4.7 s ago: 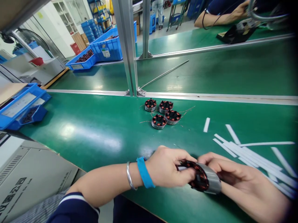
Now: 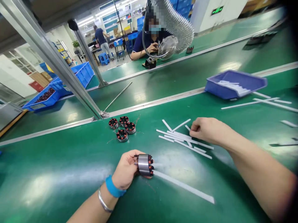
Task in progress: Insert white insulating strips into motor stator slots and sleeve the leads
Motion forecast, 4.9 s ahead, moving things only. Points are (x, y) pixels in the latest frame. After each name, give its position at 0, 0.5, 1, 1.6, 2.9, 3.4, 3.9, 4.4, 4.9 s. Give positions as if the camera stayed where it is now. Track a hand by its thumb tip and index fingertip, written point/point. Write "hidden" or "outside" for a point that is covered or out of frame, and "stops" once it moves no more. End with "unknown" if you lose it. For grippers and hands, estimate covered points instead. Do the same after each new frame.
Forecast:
steel motor stator with copper windings: (145, 165) (148, 164) (155, 165) (155, 172) (158, 168) (157, 171) (158, 173) (160, 174) (151, 171)
long white insulating strip: (184, 186) (191, 183) (183, 184) (195, 180) (173, 151) (175, 152) (180, 155) (184, 163) (182, 168)
short white insulating strip: (188, 129) (161, 164) hidden hidden hidden hidden hidden hidden (164, 179)
left hand: (150, 164)/(148, 158) (149, 165)/(152, 155) (150, 168)/(152, 156) (153, 169)/(155, 166) (154, 170)/(156, 157) (153, 174)/(158, 164) (153, 177)/(160, 163) (154, 177)/(158, 163) (159, 172)/(154, 162)
right hand: (190, 131)/(197, 135) (159, 161)/(157, 168) (153, 163)/(157, 165) (158, 168)/(165, 170) (160, 164)/(166, 168) (155, 168)/(166, 175) (156, 169)/(170, 174) (158, 171)/(168, 173) (154, 166)/(160, 170)

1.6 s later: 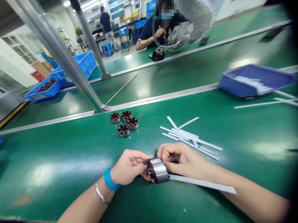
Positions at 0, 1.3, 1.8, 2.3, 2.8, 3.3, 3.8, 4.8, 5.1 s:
steel motor stator with copper windings: (157, 170) (160, 166) (159, 169) (161, 172) (162, 172) (153, 168) (145, 163) (145, 158) (157, 160)
long white insulating strip: (203, 183) (178, 150) (180, 150) (186, 155) (190, 163) (188, 168) (175, 160) (168, 145) (180, 142)
short white insulating strip: hidden hidden hidden hidden hidden (167, 178) (159, 173) (158, 165) (173, 167)
short white insulating strip: (172, 123) (172, 123) (172, 123) (172, 123) (172, 123) (172, 123) (167, 119) (166, 157) (145, 158)
left hand: (156, 167)/(157, 163) (156, 168)/(158, 154) (154, 172)/(160, 162) (155, 175)/(162, 161) (156, 175)/(160, 161) (162, 171)/(157, 160) (156, 166)/(148, 154) (146, 156)/(150, 148) (155, 167)/(155, 148)
right hand: (161, 167)/(168, 169) (162, 162)/(169, 166) (158, 166)/(168, 173) (158, 168)/(173, 173) (160, 169)/(170, 171) (156, 164)/(163, 168) (170, 121)/(172, 124) (168, 155)/(167, 158) (158, 155)/(163, 159)

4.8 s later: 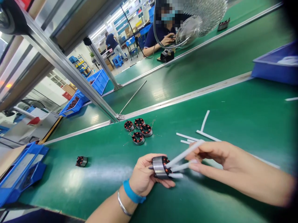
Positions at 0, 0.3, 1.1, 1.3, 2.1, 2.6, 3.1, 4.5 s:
steel motor stator with copper windings: (161, 167) (174, 170) (176, 179) (158, 169) (155, 169) (171, 167) (176, 173) (171, 168)
long white insulating strip: (185, 154) (198, 151) (195, 156) (178, 148) (183, 153) (184, 142) (178, 145) (195, 146)
short white insulating strip: (176, 176) (193, 179) (194, 186) (174, 176) (168, 179) (186, 171) hidden hidden
short white insulating strip: (181, 167) (161, 167) (168, 164) (171, 162) (164, 167) (182, 161) hidden hidden
white insulating strip: hidden (202, 146) (202, 146) (202, 146) (189, 161) (192, 163) (187, 169) (203, 164)
left hand: (162, 165)/(166, 157) (171, 177)/(172, 157) (172, 181)/(170, 170) (165, 170)/(158, 162) (164, 170)/(164, 157) (167, 174)/(171, 155) (172, 177)/(173, 158) (168, 170)/(171, 166)
right hand: (182, 165)/(184, 168) (174, 165)/(181, 170) (170, 174)/(187, 182) (199, 157)/(207, 155) (199, 166)/(206, 175) (172, 164)/(181, 170) (171, 169)/(179, 173) (169, 182)/(166, 167)

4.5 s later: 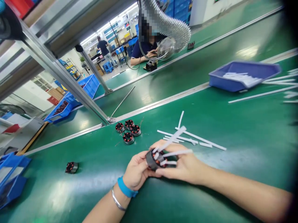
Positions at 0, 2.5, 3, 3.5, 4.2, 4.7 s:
steel motor stator with copper windings: (72, 168) (72, 168) (72, 168) (71, 170) (151, 156) (161, 156)
bunch of four wound stators: (129, 131) (140, 125) (175, 121) (219, 117) stops
short white insulating strip: hidden (169, 140) (169, 140) (169, 140) (168, 143) (160, 151)
left hand: (153, 160)/(156, 158) (145, 135)/(140, 121) unknown
right hand: (154, 170)/(151, 159) (149, 134)/(145, 123) unknown

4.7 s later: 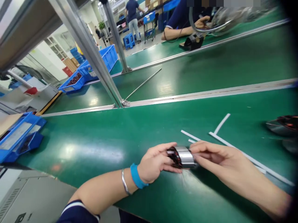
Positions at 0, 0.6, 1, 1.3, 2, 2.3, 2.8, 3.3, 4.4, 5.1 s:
steel motor stator with copper windings: (182, 157) (183, 165) (184, 174) (165, 156) (179, 161) (183, 163) (181, 169) (184, 172) (183, 162) (182, 167)
short white insulating strip: (184, 153) (168, 158) (175, 156) (180, 154) hidden hidden hidden hidden hidden hidden
white insulating strip: (193, 142) (193, 142) (193, 142) (193, 142) (191, 160) (172, 159) (174, 168) hidden hidden hidden
long white insulating strip: (221, 151) (221, 151) (221, 151) (221, 151) (221, 151) (221, 151) (221, 151) (221, 151) (219, 166) (195, 165)
left hand: (178, 163)/(177, 144) (179, 166)/(176, 159) (180, 173)/(177, 162) (174, 159)/(165, 148) (177, 168)/(181, 150) (181, 166)/(180, 152) (177, 173)/(178, 161) (177, 169)/(180, 161) (182, 171)/(184, 153) (177, 167)/(179, 160)
right hand: (188, 156)/(189, 156) (180, 166)/(185, 167) (183, 162)/(198, 170) (203, 147)/(204, 147) (189, 158)/(187, 162) (186, 160)/(191, 164) (181, 164)/(185, 171) (179, 169)/(196, 177) (190, 158)/(191, 166) (182, 164)/(188, 170)

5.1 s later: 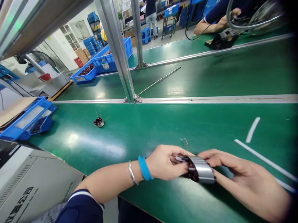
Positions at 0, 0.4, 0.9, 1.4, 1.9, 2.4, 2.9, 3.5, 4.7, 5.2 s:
steel motor stator with copper windings: (199, 170) (185, 166) (185, 163) (201, 167) (199, 175) (200, 183) (186, 169) (197, 166) (184, 166) (181, 157)
short white insulating strip: hidden (209, 181) (205, 182) (224, 183) (218, 190) (230, 207) (205, 189) (217, 182) hidden hidden
long white insulating strip: (216, 170) (202, 167) (239, 191) hidden hidden hidden (255, 206) hidden hidden hidden
long white insulating strip: (265, 160) (265, 160) (258, 158) (243, 177) (249, 183) (254, 190) (259, 197) hidden hidden hidden
curved white insulating strip: (253, 129) (253, 129) (253, 129) (253, 129) (253, 129) (253, 129) (238, 135) (226, 177) (207, 168) (203, 157)
left hand: (192, 169)/(196, 163) (189, 172)/(191, 161) (194, 165)/(192, 157) (188, 167)/(200, 155) (189, 173)/(197, 167) (193, 177)/(202, 175) (189, 164)/(196, 154) (192, 167)/(199, 157) (190, 171)/(188, 163) (190, 156)/(191, 149)
right hand: (201, 167)/(205, 174) (219, 161)/(218, 163) (249, 154)/(253, 163) (216, 165)/(215, 172) (198, 170)/(201, 178) (204, 179)/(217, 194) (247, 135)/(251, 142) (212, 169)/(216, 179) (201, 168)/(209, 173) unknown

